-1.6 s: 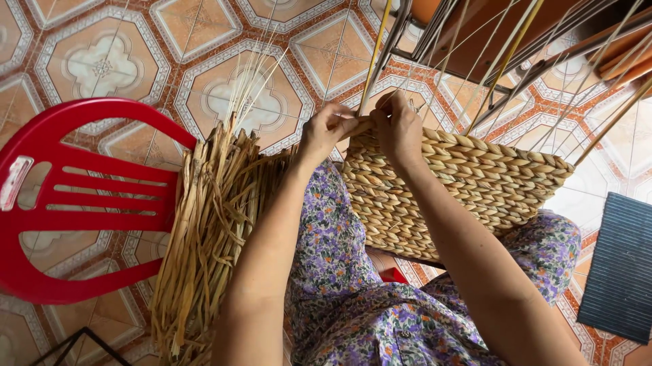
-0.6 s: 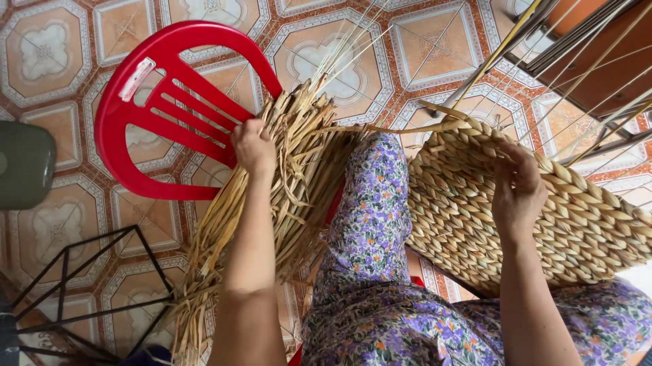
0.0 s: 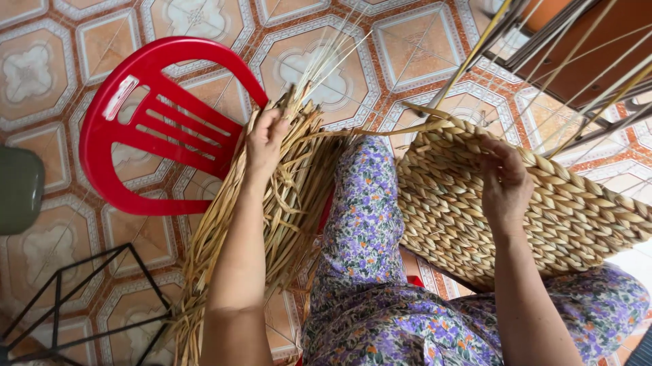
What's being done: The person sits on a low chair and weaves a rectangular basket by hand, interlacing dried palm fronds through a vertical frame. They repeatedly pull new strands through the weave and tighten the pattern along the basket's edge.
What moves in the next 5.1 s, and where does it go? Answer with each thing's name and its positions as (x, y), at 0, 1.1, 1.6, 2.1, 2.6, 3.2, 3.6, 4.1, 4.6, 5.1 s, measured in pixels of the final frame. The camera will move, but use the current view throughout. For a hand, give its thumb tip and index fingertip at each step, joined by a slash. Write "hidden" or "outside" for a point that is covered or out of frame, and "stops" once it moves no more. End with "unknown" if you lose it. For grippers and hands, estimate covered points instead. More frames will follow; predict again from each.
woven rectangular basket on frame: (509, 203) (522, 212) (521, 212) (526, 217) (523, 219) (488, 228) (498, 229) (513, 230) (529, 226) (529, 226)
dried palm strand with thick end: (285, 112) (421, 128) (417, 134) (426, 129) (426, 120) (420, 157) (433, 166) (471, 172) (487, 179) (545, 212)
left hand: (285, 118)/(288, 115) (449, 113)/(450, 105) (454, 120)/(452, 115) (441, 121)/(441, 115) (433, 108)/(440, 99) (426, 147)/(435, 141) (443, 161)/(452, 149) (479, 175)/(486, 158) (491, 184)/(498, 171) (548, 213)/(551, 206)
right hand: (487, 158)/(486, 145) (471, 129)/(477, 128) (465, 144)/(470, 141) (475, 134)/(476, 134) (514, 159)/(511, 152) (592, 241)/(593, 233) (560, 239)/(567, 228) (538, 244)/(549, 226) (575, 251)/(591, 243) (562, 338)/(567, 286)

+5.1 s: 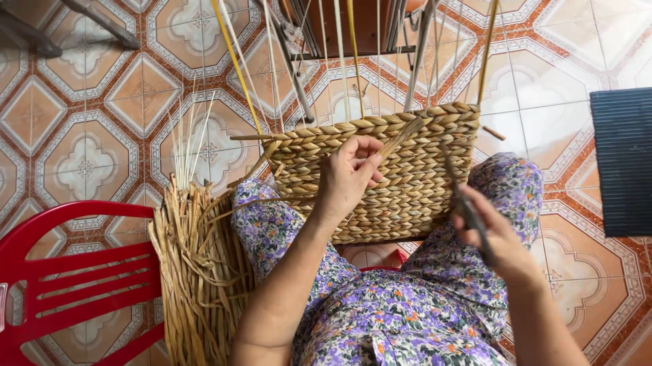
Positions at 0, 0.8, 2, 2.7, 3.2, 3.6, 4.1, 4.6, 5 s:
woven rectangular basket on frame: (375, 173) (375, 173) (375, 173) (385, 176) (389, 168) (383, 167) (363, 161) (360, 157) (370, 156)
dried palm strand with thick end: (379, 156) (393, 164) (128, 256) (273, 157) (280, 154) (207, 174) (274, 130) (273, 143) (282, 127)
left hand: (380, 156)/(380, 148) (407, 160)/(410, 149) (66, 251)/(68, 240) (282, 148)/(284, 154) (285, 139)/(287, 144) (181, 140)/(188, 138) (279, 115)/(278, 108) (288, 118)/(280, 117) (286, 139)/(272, 117)
right hand: (465, 237)/(457, 189) (450, 212)/(444, 193) (454, 115)/(454, 108) (481, 122)/(477, 110) (494, 116)/(490, 102) (490, 108)/(492, 97) (299, 108)/(298, 106) (292, 137)/(291, 133) (281, 80)/(289, 80)

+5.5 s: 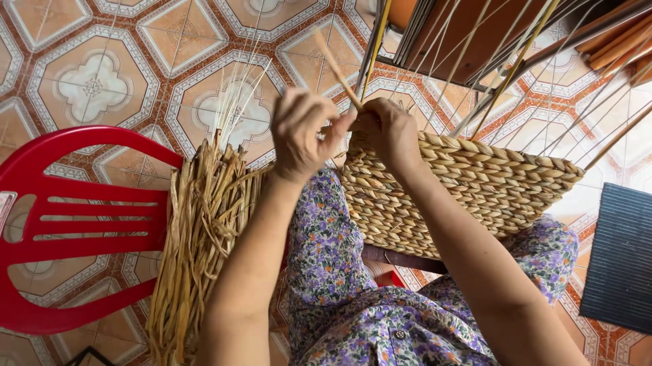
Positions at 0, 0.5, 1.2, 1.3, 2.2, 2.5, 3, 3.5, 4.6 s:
dried palm strand with thick end: (351, 137) (350, 129) (337, 137) (339, 135) (359, 132) (373, 111) (402, 98) (384, 186) (405, 203)
left hand: (358, 119)/(341, 119) (353, 98)/(356, 94) (337, 145)/(329, 163) (355, 150)/(340, 152) (357, 118)/(367, 117) (356, 116)/(374, 113) (359, 127)/(360, 113) (365, 120)/(367, 117) (361, 128)/(378, 116)
right hand: (360, 118)/(363, 112) (366, 101)/(368, 103) (350, 120)/(358, 113) (335, 110)/(345, 112) (380, 117)/(378, 101) (375, 111)/(389, 84) (375, 155)/(369, 152) (383, 246)/(385, 255) (390, 160)/(409, 147)

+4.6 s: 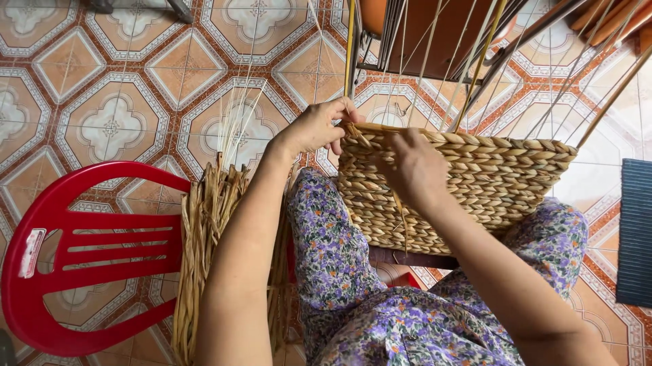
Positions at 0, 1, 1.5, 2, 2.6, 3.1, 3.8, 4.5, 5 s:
woven rectangular basket on frame: (448, 191) (444, 191) (445, 192) (446, 192) (444, 195) (445, 195) (430, 177) (423, 174) (423, 174)
dried palm strand with thick end: (395, 198) (436, 74) (388, 124) (396, 133) (392, 134) (397, 140) (391, 157) stops
long pale dried palm strand: hidden hidden hidden hidden hidden hidden hidden (249, 188) (458, 179)
left hand: (343, 132)/(357, 119) (363, 121)/(362, 117) (363, 127)/(374, 117) (364, 112)/(355, 101) (373, 126)/(373, 125) (376, 120)/(384, 116) (291, 164)/(290, 154) (256, 183)/(259, 177) (285, 183)/(287, 175)
right hand: (374, 159)/(390, 144) (411, 121)/(396, 121) (410, 121)/(416, 115) (414, 149)/(425, 120) (398, 124)/(391, 102) (398, 131)/(405, 116) (415, 146)/(410, 134) (407, 153)/(406, 140) (543, 145)/(534, 156)

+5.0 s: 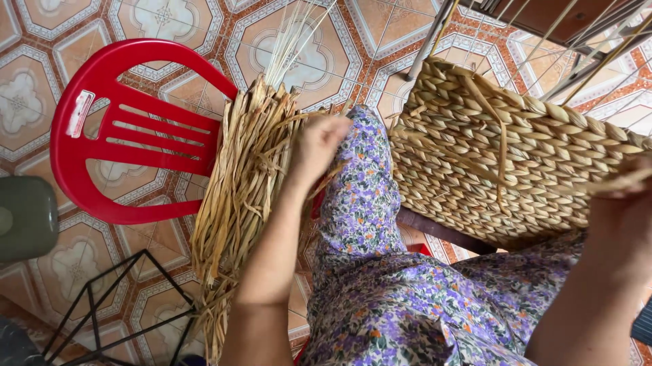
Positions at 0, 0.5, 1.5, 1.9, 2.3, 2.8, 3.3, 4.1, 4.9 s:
woven rectangular basket on frame: (504, 158) (504, 158) (504, 158) (504, 158) (529, 190) (525, 192) (515, 193) (508, 198) (512, 198)
long pale dried palm strand: (530, 185) (495, 185) (515, 198) outside (622, 216) (580, 181) (593, 194) (583, 203) (556, 163)
left hand: (344, 131)/(349, 124) (312, 117)/(311, 104) (496, 209)/(499, 198) (456, 205)/(459, 202) (473, 90)/(476, 77) (453, 110)/(458, 104) (471, 92)/(474, 93) (471, 94)/(473, 89) (490, 98)/(483, 105)
right hand: outside/(638, 187) (528, 157)/(528, 153) (615, 154)/(612, 150) outside (515, 122)/(520, 114) (469, 98)/(474, 93) (485, 144)/(496, 142) (515, 109)/(507, 105) (531, 139)/(540, 135)

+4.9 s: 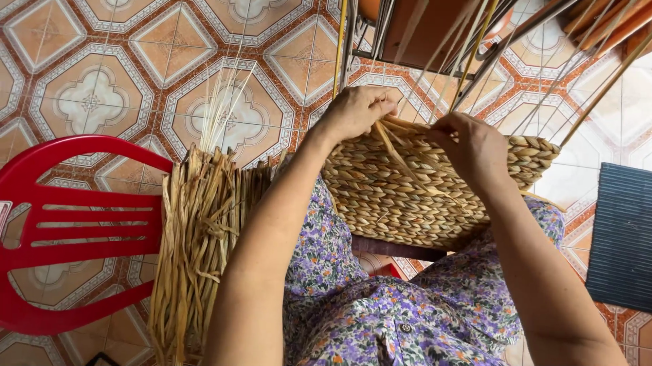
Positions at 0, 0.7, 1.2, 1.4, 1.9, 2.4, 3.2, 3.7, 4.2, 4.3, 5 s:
woven rectangular basket on frame: (436, 186) (426, 157) (422, 167) (422, 167) (422, 167) (422, 167) (435, 180) (434, 181) (433, 186) stops
long pale dried palm strand: (458, 147) (451, 116) (457, 165) (457, 165) (457, 165) (457, 165) (487, 170) (486, 181) (497, 176) (505, 170) (484, 102)
thin brown dried palm strand: hidden hidden (235, 191) (302, 190) (474, 172) (503, 182) (467, 154) (484, 133) (463, 152) (465, 142) (476, 128)
left hand: (392, 107)/(390, 114) (244, 174)/(240, 168) (244, 179)/(244, 177) (363, 177)/(360, 170) (359, 175)/(361, 169) (407, 166)/(403, 157) (377, 126)/(373, 122) (383, 106)/(376, 98) (384, 126)/(397, 116) (387, 129)/(397, 120) (388, 118)/(388, 114)
right hand: (431, 134)/(438, 128) (473, 137)/(469, 132) (456, 135)/(453, 131) (384, 178)/(380, 163) (616, 170)/(596, 175) (421, 178)/(432, 154) (397, 118)/(402, 116) (393, 131)/(404, 116) (402, 131)/(412, 123) (405, 123)/(412, 118) (410, 108)/(410, 89)

